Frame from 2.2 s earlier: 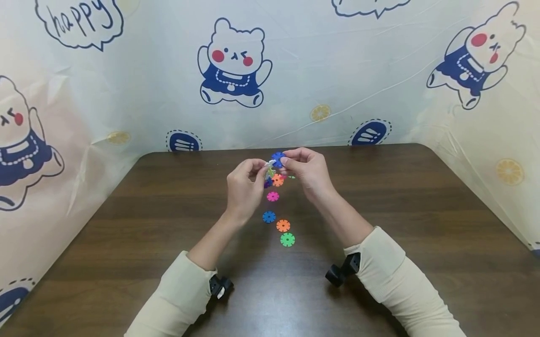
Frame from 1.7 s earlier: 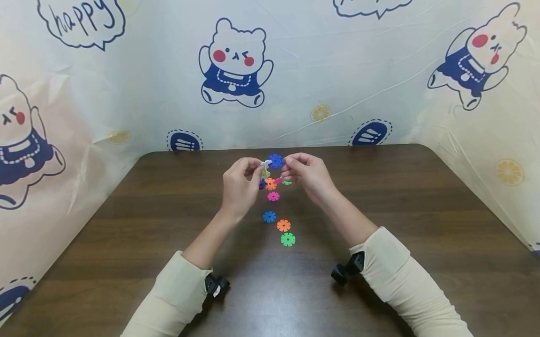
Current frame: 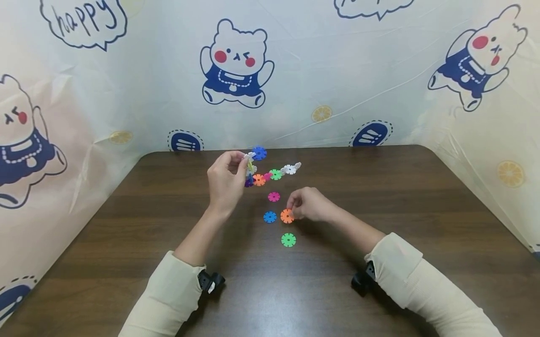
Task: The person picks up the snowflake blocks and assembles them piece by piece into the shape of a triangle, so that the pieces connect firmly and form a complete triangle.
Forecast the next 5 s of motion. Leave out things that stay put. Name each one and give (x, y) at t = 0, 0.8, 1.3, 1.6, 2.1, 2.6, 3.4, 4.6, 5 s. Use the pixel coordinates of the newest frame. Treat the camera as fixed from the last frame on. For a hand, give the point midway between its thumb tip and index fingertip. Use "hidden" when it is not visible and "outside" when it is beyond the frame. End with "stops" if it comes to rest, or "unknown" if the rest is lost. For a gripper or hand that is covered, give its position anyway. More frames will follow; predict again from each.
multicolored snowflake block assembly: (259, 180) (272, 188) (278, 192) (279, 192) (271, 187) (259, 182) (256, 182) (264, 188) (270, 190)
dark blue snowflake block: (260, 154) (276, 163) (277, 163) (278, 164) (271, 160) (255, 152) (251, 151) (265, 159) (272, 163)
orange snowflake block: (287, 215) (290, 160) (289, 159) (290, 161) (283, 157) (266, 147) (262, 147) (276, 155) (285, 160)
green snowflake block: (289, 240) (289, 240) (289, 240) (289, 240) (289, 240) (289, 240) (288, 239) (292, 190) (305, 160)
left hand: (238, 157) (254, 165) (256, 166) (256, 166) (249, 162) (234, 155) (230, 154) (242, 161) (251, 165)
right hand: (283, 213) (288, 159) (286, 159) (285, 161) (282, 168) (277, 209) (280, 240) (290, 188) (301, 161)

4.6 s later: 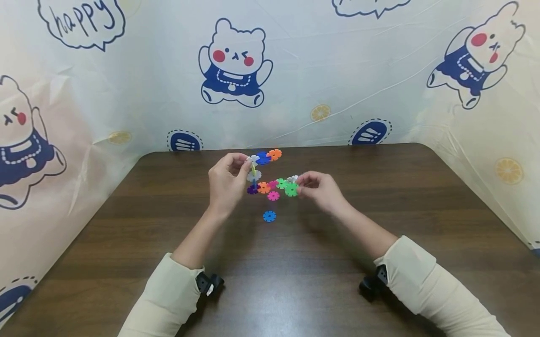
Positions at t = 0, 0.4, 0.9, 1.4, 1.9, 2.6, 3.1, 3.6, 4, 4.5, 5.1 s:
multicolored snowflake block assembly: (263, 187) (268, 189) (269, 189) (268, 188) (266, 185) (263, 183) (249, 175) (240, 173) (241, 175) (242, 177) (255, 185)
dark blue snowflake block: (263, 158) (271, 162) (272, 163) (272, 164) (271, 165) (268, 163) (248, 151) (237, 146) (238, 148) (241, 150) (255, 158)
orange snowflake block: (274, 154) (283, 159) (285, 161) (284, 162) (283, 163) (280, 160) (258, 147) (246, 141) (248, 143) (251, 145) (267, 154)
green snowflake block: (291, 189) (303, 159) (297, 158) (296, 159) (294, 160) (290, 158) (268, 144) (256, 137) (258, 140) (260, 143) (277, 152)
pink snowflake block: (273, 196) (273, 196) (273, 196) (273, 196) (273, 196) (273, 196) (273, 196) (272, 196) (272, 195) (278, 193) (295, 159)
left hand: (241, 160) (250, 165) (251, 166) (252, 167) (251, 168) (248, 167) (227, 156) (216, 151) unknown
right hand: (289, 187) (300, 160) (295, 157) (293, 157) (292, 160) (288, 159) (274, 176) (266, 193) (266, 195) (273, 190) (293, 159)

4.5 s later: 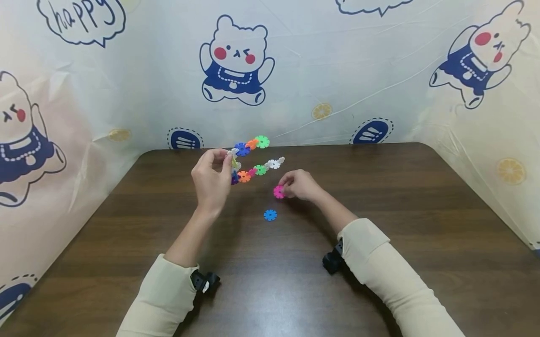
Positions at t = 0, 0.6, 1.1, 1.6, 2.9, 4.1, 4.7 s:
multicolored snowflake block assembly: (244, 176) (257, 184) (265, 187) (266, 187) (270, 193) (242, 176) (233, 172)
dark blue snowflake block: (242, 149) (257, 157) (262, 158) (262, 158) (262, 162) (231, 148) (222, 142)
orange snowflake block: (252, 144) (269, 153) (273, 155) (273, 155) (272, 156) (243, 142) (232, 137)
green snowflake block: (262, 141) (280, 151) (285, 153) (286, 154) (284, 154) (254, 138) (243, 133)
pink snowflake block: (279, 192) (298, 159) (302, 150) (300, 151) (296, 150) (263, 134) (253, 128)
left hand: (221, 153) (236, 159) (239, 161) (238, 162) (240, 164) (209, 152) (200, 147)
right hand: (274, 189) (294, 158) (300, 149) (298, 149) (292, 151) (270, 187) (262, 212)

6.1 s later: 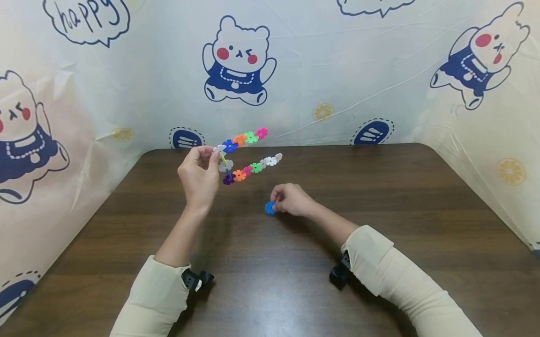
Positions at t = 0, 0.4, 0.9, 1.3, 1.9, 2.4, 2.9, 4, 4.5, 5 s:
multicolored snowflake block assembly: (239, 175) (240, 177) (244, 180) (247, 185) (251, 187) (251, 186) (252, 186) (254, 185) (254, 186) (253, 191)
dark blue snowflake block: (229, 146) (232, 147) (238, 150) (244, 154) (250, 158) (250, 158) (251, 158) (251, 160) stops
orange snowflake block: (240, 140) (242, 142) (249, 146) (254, 152) (261, 157) stops
green snowflake block: (251, 138) (253, 140) (259, 145) (266, 150) (273, 156) stops
pink snowflake block: (262, 133) (263, 136) (270, 141) (277, 148) (285, 155) stops
light blue snowflake block: (270, 208) (271, 197) (277, 185) (287, 172) (298, 155) (297, 153) (297, 154) (295, 151) (294, 154) (298, 151)
left hand: (208, 150) (210, 152) (216, 155) (221, 158) (228, 161) (227, 161) (228, 161) (230, 165) stops
right hand: (265, 206) (268, 196) (274, 185) (283, 173) (294, 154) (293, 152) (292, 153) (289, 151) (289, 153) (293, 149)

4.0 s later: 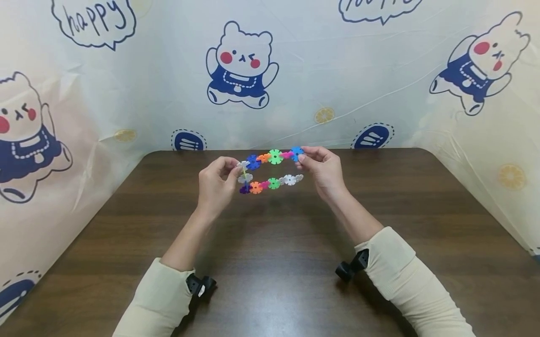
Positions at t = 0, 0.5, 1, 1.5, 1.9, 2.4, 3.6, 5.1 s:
multicolored snowflake block assembly: (256, 187) (256, 188) (255, 193) (258, 196) (257, 198) (265, 207) (280, 196) (293, 200)
dark blue snowflake block: (253, 162) (254, 161) (257, 163) (257, 167) hidden hidden (251, 185) hidden
orange snowflake block: (264, 158) (265, 159) (268, 160) (267, 163) hidden hidden (258, 174) (268, 190)
green snowflake block: (276, 156) (277, 159) (279, 158) (278, 161) hidden hidden (262, 164) (274, 181)
pink snowflake block: (287, 154) (287, 157) (290, 155) (290, 157) (287, 161) (284, 166) (267, 154) (282, 173)
light blue snowflake block: (297, 154) (296, 156) (300, 153) (299, 155) (296, 156) (292, 160) (270, 143) (287, 165)
left hand: (232, 167) (232, 165) (235, 165) (253, 144) (283, 158) (278, 164) (257, 150) (273, 168)
right hand: (291, 153) (291, 155) (295, 152) (295, 153) (293, 154) (289, 156) (310, 164) (293, 152)

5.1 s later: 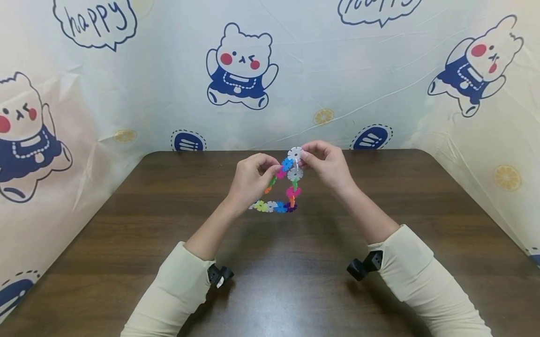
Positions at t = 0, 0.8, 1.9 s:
green snowflake block: (273, 181) hidden (264, 171)
pink snowflake block: (281, 173) (275, 171) (268, 162)
light blue snowflake block: (287, 165) (283, 163) (271, 150)
left hand: (272, 168) (267, 164) (255, 155)
right hand: (292, 152) (287, 153) (289, 178)

